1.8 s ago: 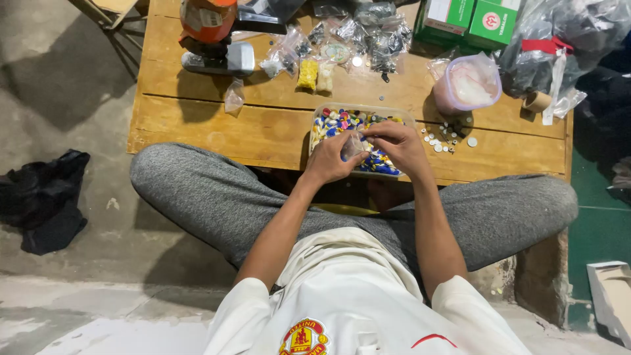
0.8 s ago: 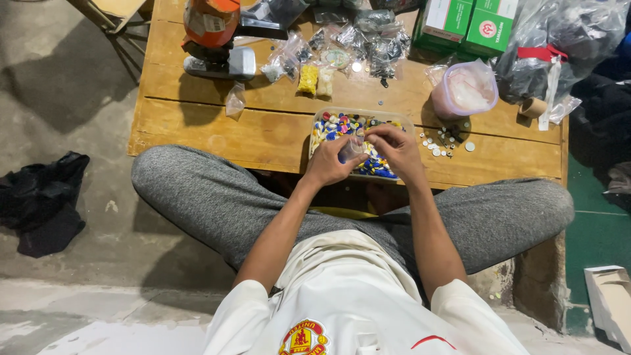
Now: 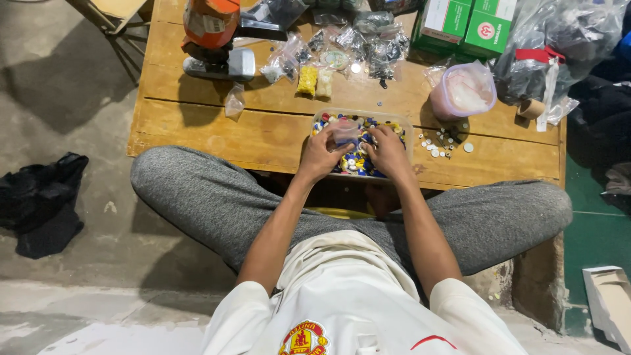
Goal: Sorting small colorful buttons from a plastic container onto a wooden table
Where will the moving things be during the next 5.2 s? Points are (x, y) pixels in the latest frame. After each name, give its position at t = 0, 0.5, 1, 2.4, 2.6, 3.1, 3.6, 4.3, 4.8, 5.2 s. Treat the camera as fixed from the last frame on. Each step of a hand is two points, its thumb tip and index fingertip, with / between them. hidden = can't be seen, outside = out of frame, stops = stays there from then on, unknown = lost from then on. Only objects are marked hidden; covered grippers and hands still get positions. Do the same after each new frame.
left hand: (359, 146)/(351, 125) (355, 143)/(341, 115) (353, 136)/(341, 123) (354, 137)/(345, 125) (355, 137)/(345, 124) (356, 140)/(351, 128) (367, 154)/(362, 138) (357, 138)/(351, 131) stops
right hand: (364, 145)/(367, 129) (374, 139)/(367, 130) (374, 140)/(370, 125) (373, 134)/(374, 129) (371, 140)/(370, 133) (371, 132)/(372, 126) (366, 131)/(365, 126) (370, 136)/(368, 126) (370, 138)/(370, 127) (368, 133)/(370, 124)

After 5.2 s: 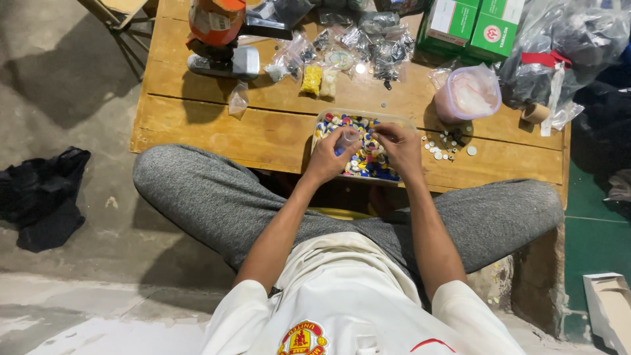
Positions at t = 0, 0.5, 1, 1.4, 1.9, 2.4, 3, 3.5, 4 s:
left hand: (363, 145)/(358, 134) (366, 158)/(363, 140) (359, 138)/(351, 129) (358, 138)/(349, 129) (357, 138)/(350, 132) (359, 140)/(350, 130) (364, 156)/(364, 139) (358, 141)/(352, 129) (360, 141)/(355, 128)
right hand: (372, 135)/(374, 126) (367, 136)/(363, 134) (359, 150)/(356, 135) (383, 138)/(375, 127) (378, 141)/(375, 129) (374, 141)/(373, 129) (364, 141)/(365, 132) (361, 140)/(359, 125) (377, 133)/(374, 127)

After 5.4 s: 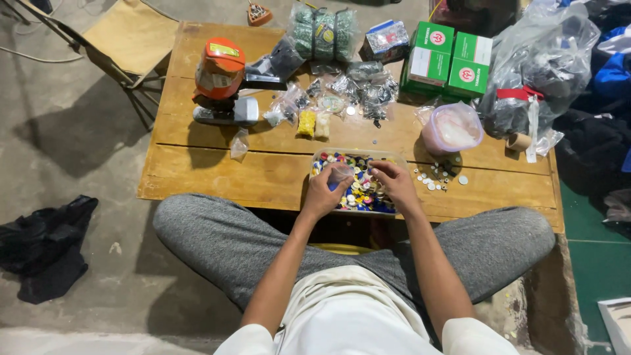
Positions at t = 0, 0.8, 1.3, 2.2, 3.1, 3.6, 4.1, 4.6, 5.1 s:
right hand: (370, 171)/(369, 160) (370, 167)/(364, 161) (362, 178)/(358, 169) (373, 171)/(371, 162) (360, 176)/(356, 169) (377, 181)/(373, 173) (364, 193)/(362, 184) (372, 175)/(367, 164) (371, 176)/(368, 163)

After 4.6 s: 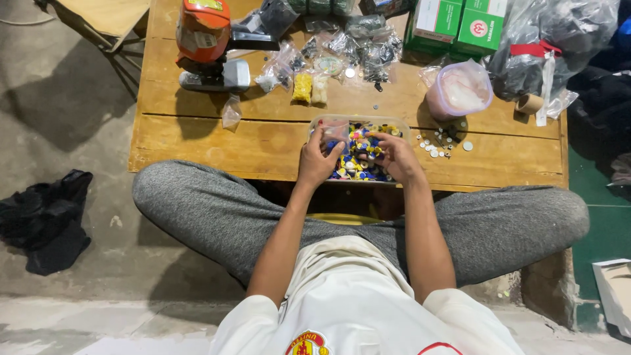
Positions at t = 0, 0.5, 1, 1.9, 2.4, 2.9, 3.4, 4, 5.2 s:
small clear plastic bag of blue buttons: (335, 135) (335, 135) (338, 143) (346, 148) (345, 150) (348, 149) (343, 143) (346, 147) (351, 155)
left hand: (344, 142)/(335, 129) (346, 143)/(337, 127) (355, 148)/(344, 126) (358, 157)/(355, 137) (356, 157)/(354, 136) (349, 163)/(357, 135) (354, 155)/(344, 130) (355, 158)/(351, 140) (352, 165)/(357, 147)
right hand: (373, 140)/(368, 129) (371, 142)/(368, 128) (375, 142)/(370, 133) (362, 141)/(360, 131) (362, 139)/(361, 132) (366, 140)/(363, 129) (367, 155)/(362, 147) (368, 146)/(359, 137) (375, 150)/(360, 156)

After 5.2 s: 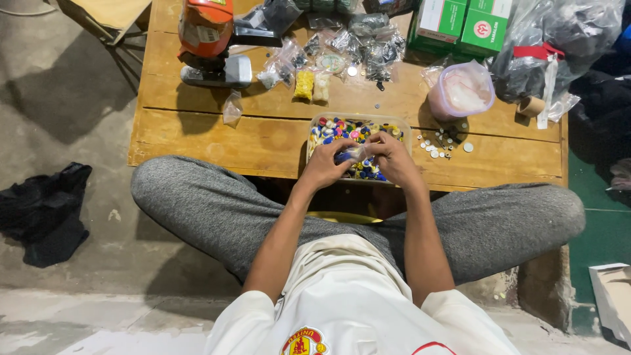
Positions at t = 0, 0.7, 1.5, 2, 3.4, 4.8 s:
small clear plastic bag of blue buttons: (352, 154) (351, 157) (352, 155) (351, 155) (342, 140) (347, 150)
left hand: (353, 164)/(358, 145) (350, 165)/(359, 148) (349, 164)/(359, 148) (351, 163)/(359, 147) (352, 153)/(345, 135) (366, 159)/(353, 137)
right hand: (377, 149)/(361, 155) (371, 159)/(361, 159) (371, 156)/(360, 156) (361, 160)/(358, 154) (382, 139)/(378, 133) (361, 136)/(359, 132)

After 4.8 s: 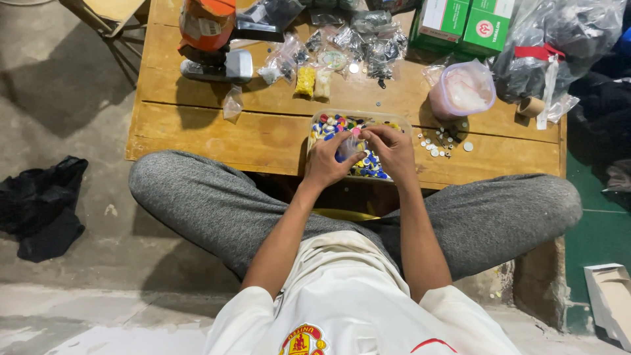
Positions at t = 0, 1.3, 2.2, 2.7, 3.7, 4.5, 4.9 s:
small clear plastic bag of blue buttons: (348, 147) (341, 141) (344, 139) (350, 144) (337, 138) (336, 138) (328, 134)
left hand: (367, 157)/(355, 135) (360, 148)/(350, 128) (356, 145)/(343, 125) (363, 154)/(355, 130) (350, 136)/(342, 126) (350, 139)/(342, 129) (339, 133)/(331, 126)
right hand: (362, 133)/(360, 130) (362, 143)/(360, 134) (365, 144)/(363, 135) (368, 137)/(367, 130) (360, 147)/(361, 142) (368, 134)/(364, 127) (352, 152)/(348, 141)

